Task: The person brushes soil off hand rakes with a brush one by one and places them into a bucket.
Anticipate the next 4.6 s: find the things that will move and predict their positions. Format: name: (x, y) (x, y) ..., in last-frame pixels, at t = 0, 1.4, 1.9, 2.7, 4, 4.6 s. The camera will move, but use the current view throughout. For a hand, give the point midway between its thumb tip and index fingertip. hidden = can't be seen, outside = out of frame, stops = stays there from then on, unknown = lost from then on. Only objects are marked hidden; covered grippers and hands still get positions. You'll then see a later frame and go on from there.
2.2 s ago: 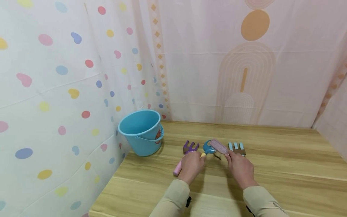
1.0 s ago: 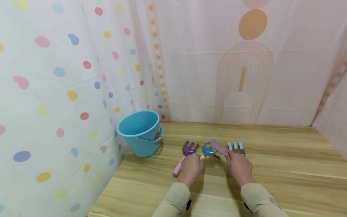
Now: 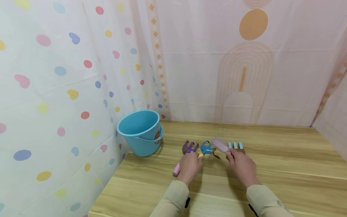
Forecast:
pink cleaning brush: (224, 148) (232, 150) (219, 151) (230, 150) (232, 149) (221, 150)
right hand: (219, 152) (226, 153) (216, 154) (225, 154) (226, 153) (218, 153)

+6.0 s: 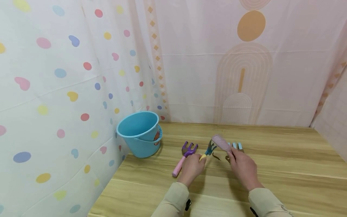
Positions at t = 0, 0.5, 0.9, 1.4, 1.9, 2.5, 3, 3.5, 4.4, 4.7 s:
pink cleaning brush: (225, 146) (219, 148) (221, 147) (223, 146) (218, 148) (224, 148) (224, 147) (222, 150) stops

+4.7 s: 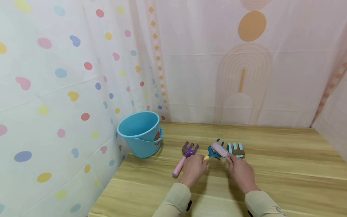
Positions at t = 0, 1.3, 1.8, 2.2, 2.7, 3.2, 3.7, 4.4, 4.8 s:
pink cleaning brush: (223, 153) (225, 153) (229, 150) (232, 148) (225, 154) (228, 153) (231, 151) (222, 155) (226, 153)
right hand: (219, 156) (220, 157) (225, 154) (226, 152) (220, 158) (224, 156) (225, 156) (218, 160) (223, 157)

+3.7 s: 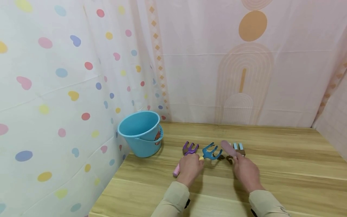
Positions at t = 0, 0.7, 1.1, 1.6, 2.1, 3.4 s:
pink cleaning brush: (232, 151) (223, 156) (227, 153) (232, 150) (222, 154) (241, 153)
right hand: (226, 156) (218, 160) (223, 157) (226, 153) (218, 157) (235, 160)

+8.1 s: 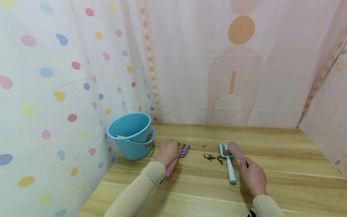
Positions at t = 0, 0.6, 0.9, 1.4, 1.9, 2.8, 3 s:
pink cleaning brush: (239, 154) (237, 153) (237, 154) (238, 156) (237, 156) (233, 154) (229, 153)
purple hand rake with pink handle: (176, 160) (175, 159) (176, 159) (174, 156) (174, 156) (193, 158) (196, 160)
left hand: (171, 149) (168, 162) (167, 161) (165, 158) (166, 157) (185, 160) (188, 162)
right hand: (234, 159) (233, 158) (232, 159) (233, 160) (232, 160) (228, 158) (224, 157)

